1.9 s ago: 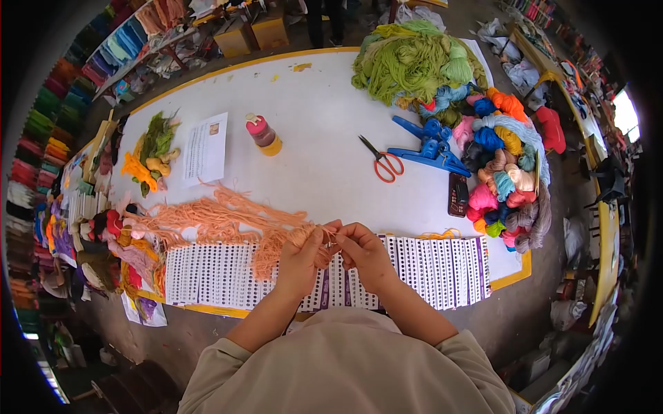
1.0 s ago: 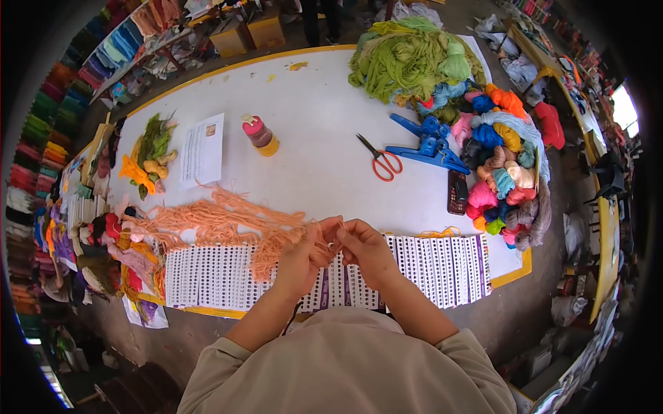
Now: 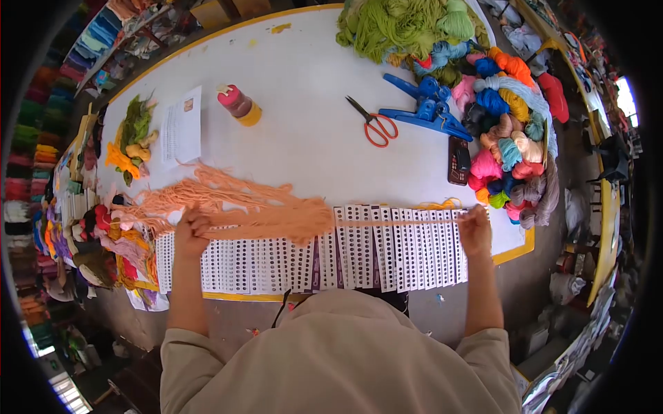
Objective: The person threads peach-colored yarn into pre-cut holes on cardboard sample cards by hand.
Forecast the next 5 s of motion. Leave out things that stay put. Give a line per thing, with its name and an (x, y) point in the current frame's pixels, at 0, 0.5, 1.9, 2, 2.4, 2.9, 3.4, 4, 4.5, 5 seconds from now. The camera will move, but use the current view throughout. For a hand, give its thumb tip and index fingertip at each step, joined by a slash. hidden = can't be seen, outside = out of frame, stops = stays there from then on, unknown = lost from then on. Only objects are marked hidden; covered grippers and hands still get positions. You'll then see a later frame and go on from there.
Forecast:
bundle of peach yarn: (264, 220) (270, 206) (285, 202) (283, 197) (230, 195) (208, 197) (366, 269) (407, 303) (422, 295) (419, 293)
peach yarn strand: (399, 223) (434, 231) (393, 225) (330, 216) (313, 208) (275, 170) stops
left hand: (189, 205)/(194, 205) (298, 205)/(304, 207) (334, 214)/(331, 217) (305, 204)/(305, 210) (145, 159)/(155, 155) (176, 280)/(223, 255) (397, 265)/(404, 237) (436, 288)/(451, 270) (453, 278)/(468, 262) (447, 278)/(464, 259)
right hand: (479, 208)/(477, 214) (403, 206)/(399, 205) (345, 211)/(345, 210) (347, 208)/(348, 209) (346, 209)/(344, 211) (345, 215)/(345, 202) (403, 272)/(401, 266) (451, 287)/(447, 286) (470, 283)/(464, 281) (463, 274)/(459, 272)

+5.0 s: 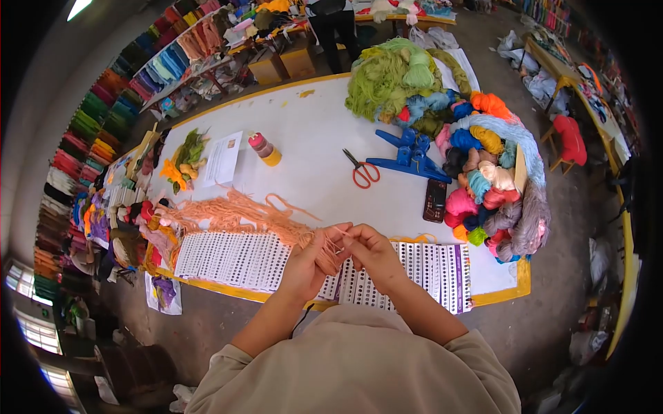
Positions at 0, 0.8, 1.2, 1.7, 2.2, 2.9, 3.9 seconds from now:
bundle of peach yarn: (295, 235) (303, 234) (291, 220) (254, 248) (270, 227) (277, 228) (281, 216)
peach yarn strand: hidden hidden hidden (395, 267) (402, 237) (399, 239) (403, 250)
left hand: (317, 230)/(346, 229) (326, 232)/(348, 230) (313, 217)/(326, 220) (173, 226)/(174, 227) (317, 227)/(320, 231) (326, 234)/(326, 237) (327, 232)/(327, 236)
right hand: (346, 242)/(344, 241) (341, 240)/(339, 240) (340, 244)/(339, 248) (507, 239)/(505, 239) (342, 220)/(343, 221) (332, 230)/(335, 230) (331, 229)/(331, 231)

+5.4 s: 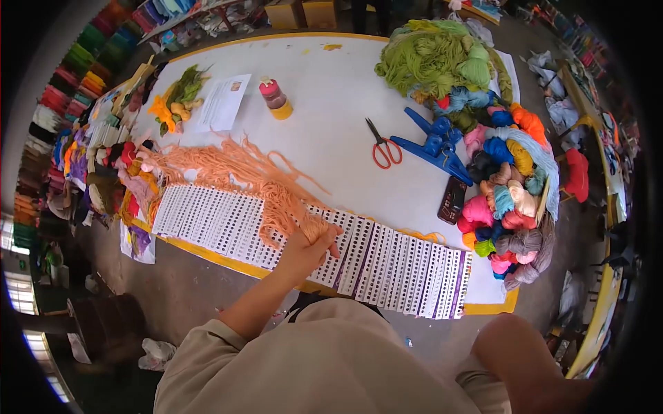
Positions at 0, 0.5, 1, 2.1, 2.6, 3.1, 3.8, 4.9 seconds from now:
bundle of peach yarn: (288, 212) (267, 209) (247, 206) (248, 202) (240, 199) (247, 198) (274, 205) (252, 202)

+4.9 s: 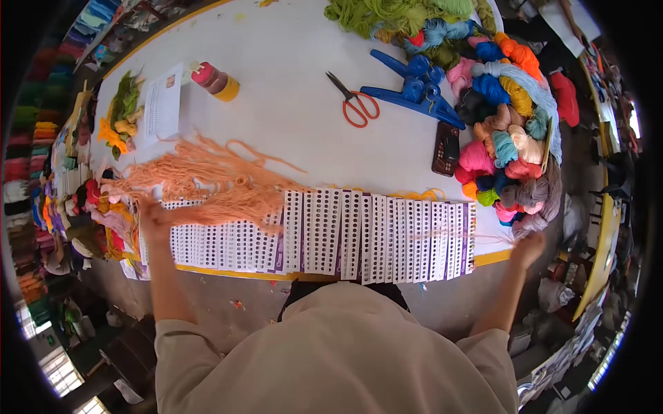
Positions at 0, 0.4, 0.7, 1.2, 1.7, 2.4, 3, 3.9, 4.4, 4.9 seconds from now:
bundle of peach yarn: (223, 209) (252, 189) (258, 188) (259, 183) (261, 189) (262, 185) (273, 185) (275, 188) (277, 190) (253, 194)
peach yarn strand: (456, 235) (423, 207) (418, 204) (417, 206) (319, 189) hidden hidden hidden hidden hidden
left hand: (147, 197)/(153, 191) (315, 189)/(317, 194) (323, 190)/(327, 193) (315, 191)/(318, 190) (287, 186)/(291, 194) (272, 171)/(300, 168) (307, 176)/(334, 174) (312, 179)/(337, 182) (321, 186)/(339, 186) (186, 171)/(192, 173)
right hand: (532, 228)/(528, 227) (340, 188)/(342, 188) (334, 189)/(337, 188) (333, 191)/(332, 192) (335, 189)/(334, 194) (324, 189)/(325, 182) (339, 190)/(336, 190) (347, 193)/(344, 195) (347, 192)/(346, 194) (477, 216)/(472, 217)

